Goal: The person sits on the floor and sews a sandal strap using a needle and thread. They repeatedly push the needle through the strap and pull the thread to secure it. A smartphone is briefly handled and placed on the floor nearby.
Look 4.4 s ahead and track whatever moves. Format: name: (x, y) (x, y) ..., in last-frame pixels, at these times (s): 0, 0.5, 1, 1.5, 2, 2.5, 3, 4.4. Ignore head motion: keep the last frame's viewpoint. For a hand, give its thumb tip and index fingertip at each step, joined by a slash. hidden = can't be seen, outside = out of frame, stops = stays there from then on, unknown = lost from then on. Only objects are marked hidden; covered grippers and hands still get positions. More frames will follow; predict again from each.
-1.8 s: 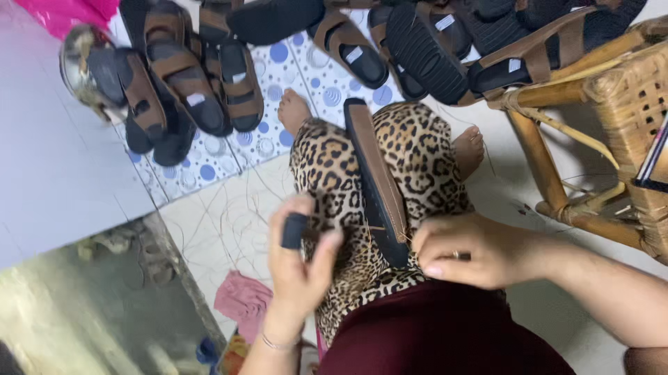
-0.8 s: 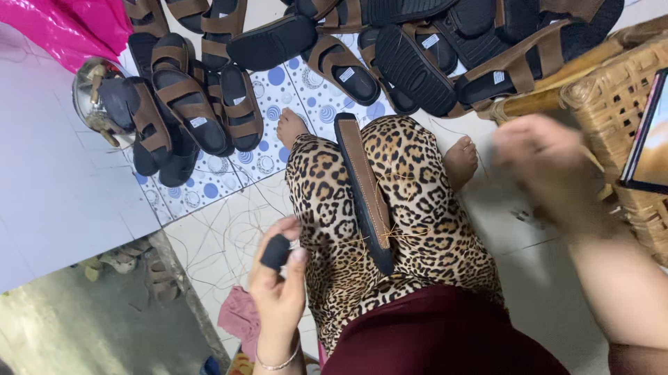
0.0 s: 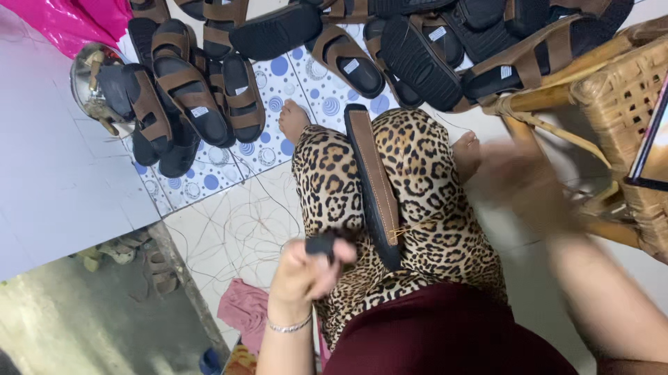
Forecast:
sewing awl needle: hidden hidden hidden (404, 235) (399, 229) (404, 221) (463, 215) hidden
tan sewing thread: (409, 226) (354, 220) (385, 241) (386, 240) (371, 233) (354, 226) (396, 229) hidden
left hand: (325, 270)/(349, 259) (230, 184)/(240, 177) (263, 207)/(256, 209) (382, 265)/(360, 205) (391, 252)/(363, 200) (342, 260)/(347, 263) (397, 260)/(338, 200) (246, 166)/(256, 167)
right hand: (513, 169)/(508, 173) (399, 233)/(399, 254) (465, 203)/(455, 201) (426, 250)/(394, 231) (436, 249)/(401, 224) (409, 233)/(396, 208) (455, 237)/(446, 238) (415, 242)/(402, 268)

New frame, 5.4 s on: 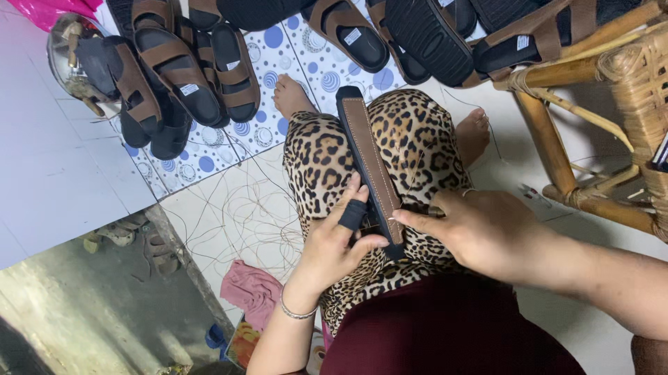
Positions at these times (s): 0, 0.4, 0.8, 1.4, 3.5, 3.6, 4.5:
brown and black sandal: (371, 172) (370, 171) (374, 175) (378, 190) stops
sewing awl needle: (409, 219) (375, 217) (383, 218) (469, 226) outside hidden hidden
tan sewing thread: (390, 223) (380, 222) (371, 221) (392, 222) (407, 238) (404, 238) (382, 223)
black smartphone: (661, 156) (661, 156) (661, 156) (661, 156) (661, 156) (661, 156) outside
left hand: (388, 246)/(366, 194) (381, 240)/(362, 201) (374, 233)/(369, 220) (326, 237)/(313, 212) (353, 291)/(366, 289) (333, 260)/(356, 246) (222, 203)/(226, 202)
right hand: (450, 234)/(401, 218) (395, 227)/(395, 216) (425, 230)/(394, 210) (444, 282)/(435, 241) (635, 98)/(639, 90) (536, 158)/(540, 151) outside

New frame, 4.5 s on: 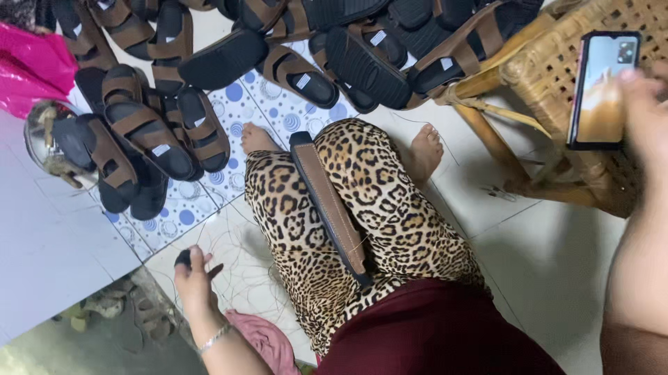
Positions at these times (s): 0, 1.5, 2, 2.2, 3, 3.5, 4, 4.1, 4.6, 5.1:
sewing awl needle: hidden (409, 157) (381, 154) (383, 152) (431, 150) (404, 174) (432, 133) (438, 125) (443, 128) (432, 123)
black smartphone: (603, 91) (311, 224) (319, 249) (318, 251) (182, 236) (160, 181) (202, 157) (205, 153) (217, 153) (222, 152)
left hand: (198, 254)/(203, 253) (241, 183)/(265, 198) (256, 195)/(280, 211) (256, 197)/(282, 219) (121, 245)/(143, 259) (141, 201)/(156, 210) (180, 165)/(188, 172) (182, 160)/(190, 167) (190, 149)/(192, 155) (176, 155)/(175, 154)
right hand: (624, 75)/(631, 68) (361, 177)/(350, 111) (331, 180)/(326, 147) (335, 172)/(326, 151) (393, 141)/(382, 140) (381, 158)/(371, 163) (415, 151)/(405, 162) (418, 151)/(409, 164) (424, 151)/(417, 163) (410, 146)/(402, 157)

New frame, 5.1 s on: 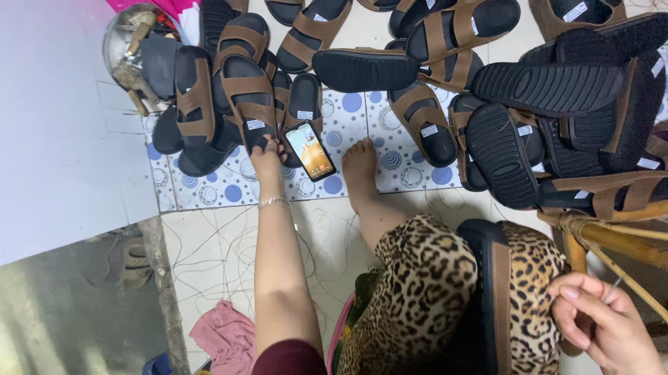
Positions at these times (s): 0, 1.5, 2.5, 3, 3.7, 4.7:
brown and black sandal: (488, 299) (469, 320) (484, 332) (493, 344) stops
sewing awl needle: (611, 290) outside (495, 372) outside hidden (609, 320)
tan sewing thread: (465, 371) (465, 371) outside (456, 360) (470, 358) (464, 364)
left hand: (273, 141)/(270, 137) outside/(462, 329) outside outside/(447, 343) (370, 330)/(363, 311) (304, 261)/(317, 280)
right hand: (566, 293)/(546, 295) outside outside/(492, 363) outside/(536, 353) outside (574, 319)/(574, 289)

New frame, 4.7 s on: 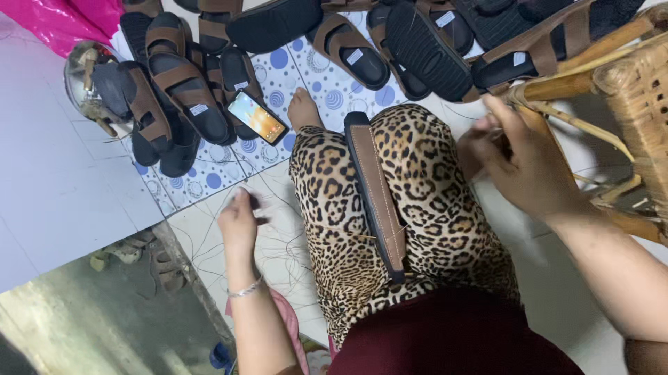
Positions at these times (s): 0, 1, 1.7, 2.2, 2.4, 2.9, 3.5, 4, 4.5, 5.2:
brown and black sandal: (375, 196) (376, 186) (379, 188) (376, 191) (376, 191) (379, 190) (379, 191) (380, 191) (377, 186) (385, 216)
sewing awl needle: (501, 142) (423, 217) (402, 220) (535, 201) (497, 207) (416, 219) (396, 223) (504, 198) (461, 243) (499, 269)
tan sewing thread: (391, 234) (394, 231) (364, 229) (370, 233) (369, 234) (388, 232) (372, 229) (388, 225) (409, 234) (412, 277)
left hand: (236, 191)/(257, 206) (394, 264)/(368, 200) (338, 263)/(341, 266) (339, 231)/(329, 216) (336, 237)/(324, 224) (387, 255)/(374, 244) (373, 242)/(349, 221) (393, 252)/(352, 206) (426, 258)/(388, 254) (340, 275)/(321, 249)
right hand: (471, 154)/(465, 126) (437, 239)/(402, 226) (412, 234)/(399, 216) (531, 183)/(512, 168) (524, 170)/(504, 173) (437, 237)/(401, 224) (406, 232)/(390, 218) (477, 222)/(455, 192) (432, 254)/(432, 253) (462, 291)/(459, 280)

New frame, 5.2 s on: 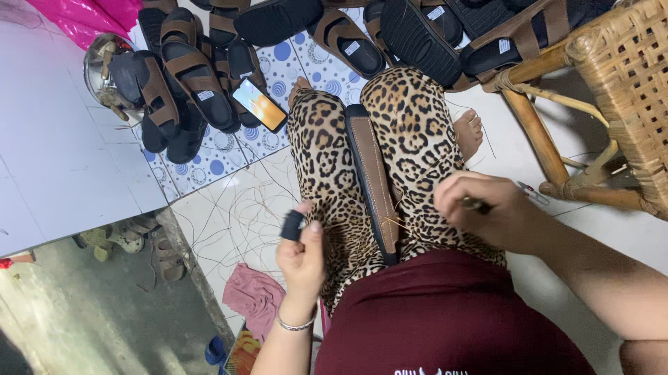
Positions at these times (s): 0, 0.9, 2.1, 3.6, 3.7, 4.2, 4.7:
sewing awl needle: (475, 205) hidden (417, 207) (445, 204) (506, 192) (417, 220) hidden
tan sewing thread: (397, 222) (405, 212) (366, 208) (407, 202) (410, 198) (400, 202) (378, 210)
left hand: (331, 229)/(314, 204) (366, 256)/(356, 272) (373, 230)/(350, 169) (367, 217)/(368, 207) (344, 207)/(343, 195) (338, 203)/(340, 188) (336, 250)/(341, 264)
right hand: (441, 226)/(440, 222) (643, 67)/(637, 57) (427, 230)/(401, 208) (489, 218)/(437, 203) (484, 206)/(450, 184) (442, 220)/(435, 212) (545, 131)/(538, 124)

